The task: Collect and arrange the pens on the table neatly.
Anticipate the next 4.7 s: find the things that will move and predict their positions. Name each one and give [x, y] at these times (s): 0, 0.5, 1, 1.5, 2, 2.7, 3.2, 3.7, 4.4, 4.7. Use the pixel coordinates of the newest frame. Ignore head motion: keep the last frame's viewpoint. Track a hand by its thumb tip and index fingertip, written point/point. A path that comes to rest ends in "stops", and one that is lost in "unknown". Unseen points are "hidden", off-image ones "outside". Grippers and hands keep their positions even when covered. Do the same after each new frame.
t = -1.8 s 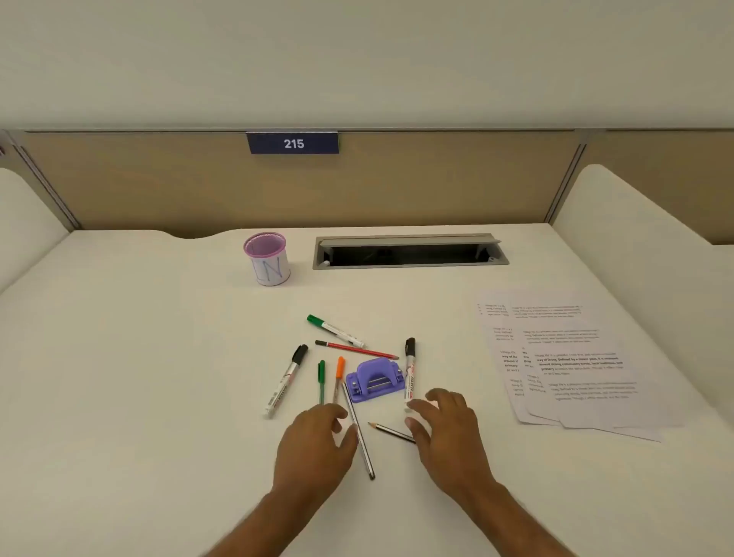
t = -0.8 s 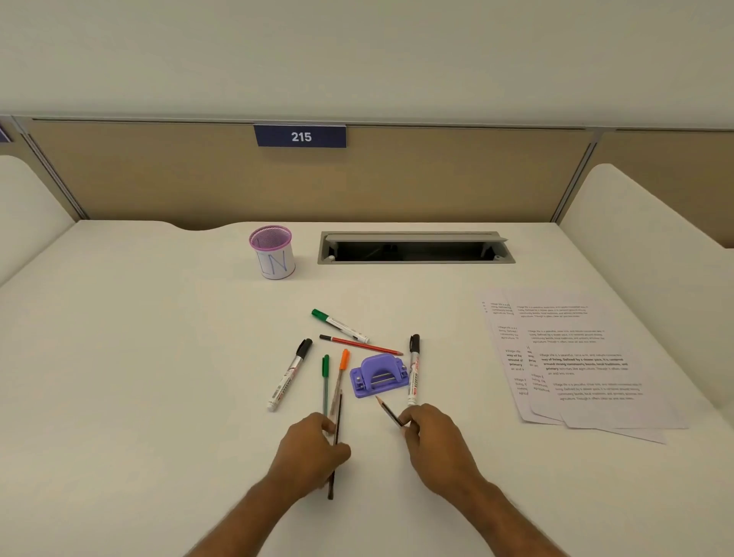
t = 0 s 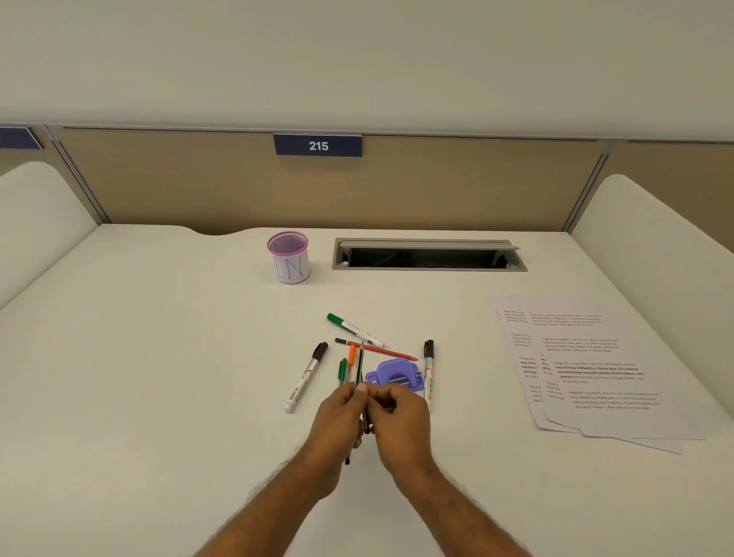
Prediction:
long grey striped pencil: [354, 404] [299, 405] [282, 412] [286, 414] [300, 398] [297, 393] [290, 353] [292, 345] [265, 356] [249, 368]
short black striped pencil: [364, 402] [305, 396] [286, 402] hidden hidden hidden hidden hidden hidden hidden
green-capped pen: [342, 379] [342, 379] [338, 383] [345, 401] [309, 410] [309, 376] [276, 367] [272, 360] [247, 367] [225, 371]
orange-capped pen: [350, 372] [350, 372] [346, 375] [345, 393] [301, 394] [288, 384] [276, 351] [286, 349] [262, 364] [241, 373]
left hand: [363, 385]/[380, 393] [303, 404]/[319, 391] [293, 396]/[300, 404] [292, 392]/[303, 400] [304, 366]/[319, 385] [289, 348]/[311, 379] [282, 323]/[298, 335] [312, 334]/[323, 342] [267, 349]/[294, 351] [252, 360]/[271, 371]
right hand: [367, 393]/[362, 385] [356, 385]/[353, 384] [342, 388]/[353, 385] [345, 405]/[355, 404] [308, 409]/[303, 408] [314, 379]/[317, 374] [335, 358]/[315, 367] [336, 351]/[303, 353] [309, 357]/[287, 363] [249, 381]/[234, 382]

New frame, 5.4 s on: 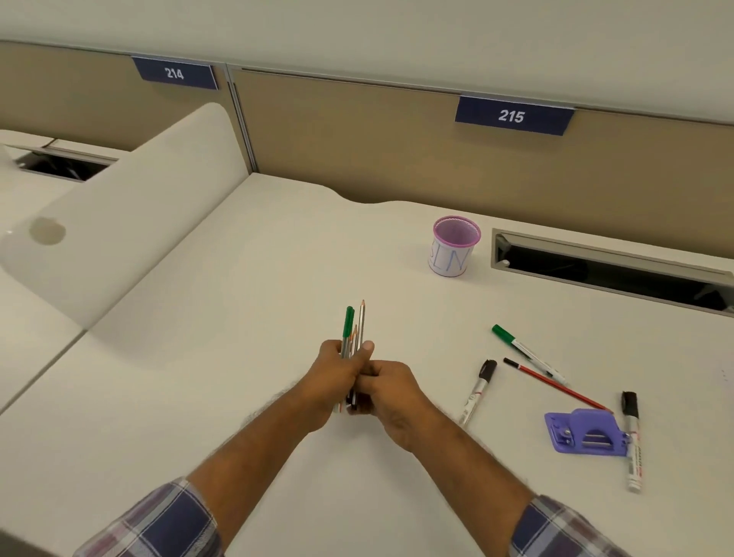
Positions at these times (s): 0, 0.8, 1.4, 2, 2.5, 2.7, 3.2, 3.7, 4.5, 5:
long grey striped pencil: [358, 350] [300, 326] [300, 331] stops
green-capped pen: [344, 350] [290, 328] [285, 333] stops
orange-capped pen: [350, 354] [295, 330] [293, 333] stops
black-capped white marker: [476, 394] [476, 394] [476, 394] [476, 394] [476, 394] [476, 394] [476, 394] [476, 394] [467, 386] [453, 393]
left hand: [371, 340]/[357, 351] [288, 336]/[287, 332] [279, 364]/[273, 331] [273, 375]/[278, 340] [277, 376]/[278, 341] [277, 375]/[277, 343] [275, 376]/[274, 341] [327, 365]/[322, 339] [450, 375]/[444, 376] [453, 385]/[464, 396]
right hand: [351, 379]/[340, 374] [279, 345]/[286, 348] [278, 370]/[297, 341] [276, 372]/[281, 344] [277, 368]/[283, 354] [278, 368]/[286, 351] [277, 372]/[284, 352] [398, 360]/[397, 347] [463, 393]/[468, 384] [529, 412]/[525, 406]

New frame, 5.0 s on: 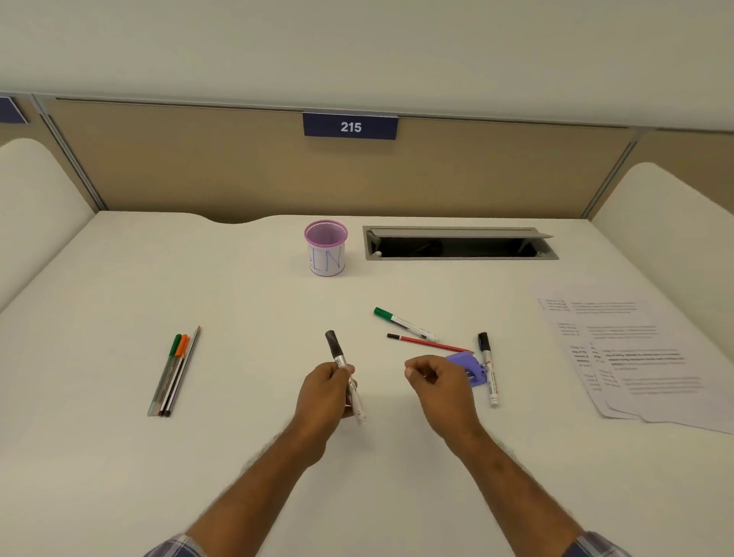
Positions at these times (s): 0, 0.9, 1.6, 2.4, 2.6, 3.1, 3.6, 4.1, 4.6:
black-capped white marker: [345, 374] [390, 388] [377, 370] [307, 372] [299, 368] [318, 348] [319, 356] [281, 362] [209, 378]
black-capped white marker: [489, 369] [504, 359] [386, 367] [318, 367] [308, 365] [329, 350] [325, 358] [291, 364] [221, 377]
red pencil: [430, 343] [430, 343] [430, 343] [429, 341] [436, 324] [362, 358] [337, 352] [297, 359] [233, 368]
green-capped white marker: [405, 324] [405, 324] [405, 324] [405, 324] [405, 324] [405, 324] [405, 324] [376, 317] [257, 372]
left hand: [344, 367]/[356, 374] [386, 384]/[401, 375] [391, 348]/[395, 360] [319, 353]/[326, 362] [306, 350]/[321, 358] [358, 347]/[334, 353] [335, 357]/[340, 361] [300, 362]/[304, 357] [238, 365]/[232, 378]
right hand: [409, 369]/[404, 365] [502, 376]/[504, 370] [398, 380]/[393, 368] [445, 337]/[444, 331] [445, 320]/[446, 314] [377, 343]/[371, 344] [389, 288]/[390, 282] [385, 326]/[384, 325] [253, 382]/[261, 364]

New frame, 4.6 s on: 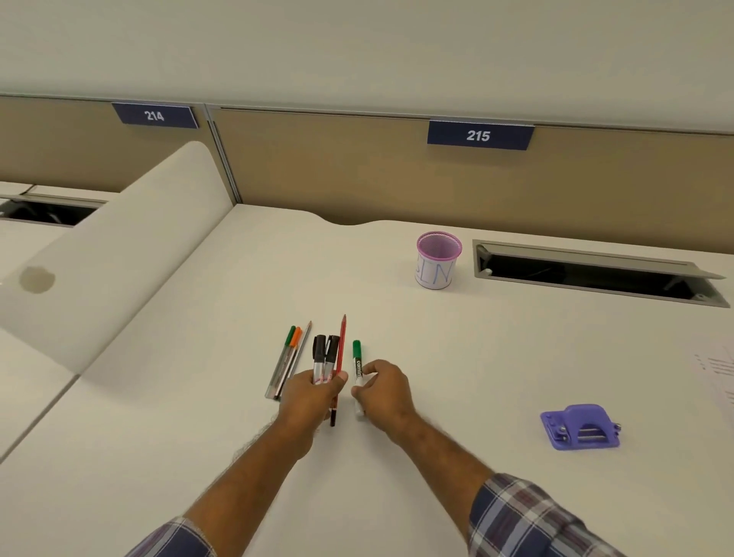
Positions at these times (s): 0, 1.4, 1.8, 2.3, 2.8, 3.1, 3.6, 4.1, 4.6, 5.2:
black-capped white marker: [319, 377] [273, 350] [259, 350] [265, 362] [261, 363] [266, 357] stops
black-capped white marker: [328, 377] [284, 350] [266, 350] [275, 362] [272, 363] [275, 358] [275, 358] [275, 356] [275, 357] [269, 354]
red pencil: [338, 370] [325, 350] [322, 366] [306, 362] [304, 362] [303, 358] stops
green-capped white marker: [359, 378] [300, 360] stops
left hand: [345, 370]/[338, 380] [290, 346]/[298, 346] [269, 353]/[266, 350] [268, 356]/[264, 348] [257, 416]/[260, 356] [263, 403]/[266, 352] [266, 401]/[268, 346] [267, 400]/[267, 348] [267, 403]/[262, 349] [343, 400]/[334, 361]
right hand: [354, 387]/[362, 371] [326, 343]/[324, 346] [322, 361]/[325, 353] [307, 371]/[298, 369] [278, 411]/[295, 354] [272, 397]/[292, 349] [275, 396]/[288, 357] [273, 391]/[297, 350] [275, 395]/[298, 358] [350, 402]/[380, 367]

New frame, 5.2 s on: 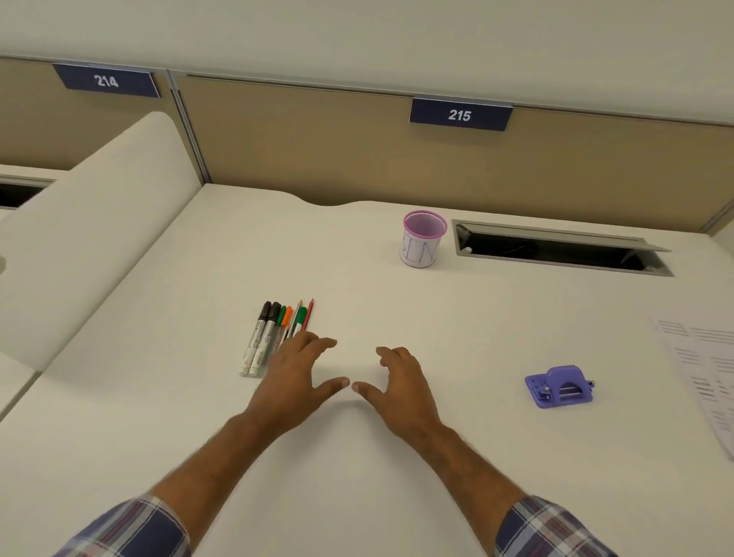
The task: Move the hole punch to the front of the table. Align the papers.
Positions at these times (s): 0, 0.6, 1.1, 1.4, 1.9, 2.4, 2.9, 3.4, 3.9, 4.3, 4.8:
purple hole punch: [560, 387] [560, 387] [560, 387] [563, 389] [572, 360] [540, 291] [511, 268] stops
left hand: [348, 377]/[335, 339] [479, 407]/[469, 366] [556, 409]/[527, 365] [571, 414]/[548, 379] [569, 369]/[558, 347] [533, 295]/[514, 281] [503, 269]/[488, 260] [501, 277]/[480, 259] [532, 323]/[516, 299] [580, 389]/[557, 356] [592, 414]/[572, 386]
right hand: [354, 379]/[379, 344] [506, 392]/[517, 374] [570, 408]/[589, 364] [575, 402]/[578, 378] [590, 368]/[593, 357] [556, 294]/[558, 285] [524, 268]/[529, 262] [516, 277]/[521, 266] [548, 321]/[552, 303] [620, 384]/[624, 364] [698, 421]/[724, 414]

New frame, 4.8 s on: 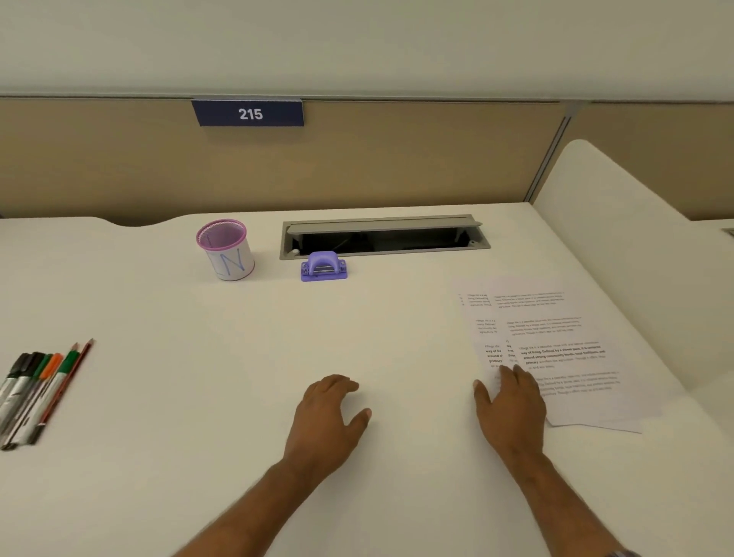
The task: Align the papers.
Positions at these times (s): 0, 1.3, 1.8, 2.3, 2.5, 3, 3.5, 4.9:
stack of printed papers: [550, 350] [476, 364] [471, 366] [479, 363] [471, 369] [443, 355] [397, 322] [378, 319]
left hand: [367, 407]/[357, 380] [472, 387]/[454, 384] [461, 383]/[439, 384] [462, 388]/[466, 373] [483, 392]/[469, 367] [451, 397]/[439, 374] [381, 338]/[371, 309] [336, 325]/[335, 302]
right hand: [479, 388]/[504, 375] [523, 391]/[538, 369] [523, 392]/[537, 369] [522, 394]/[536, 371] [517, 402]/[529, 376] [531, 362]/[533, 355] [476, 344]/[466, 320] [434, 329]/[432, 314]

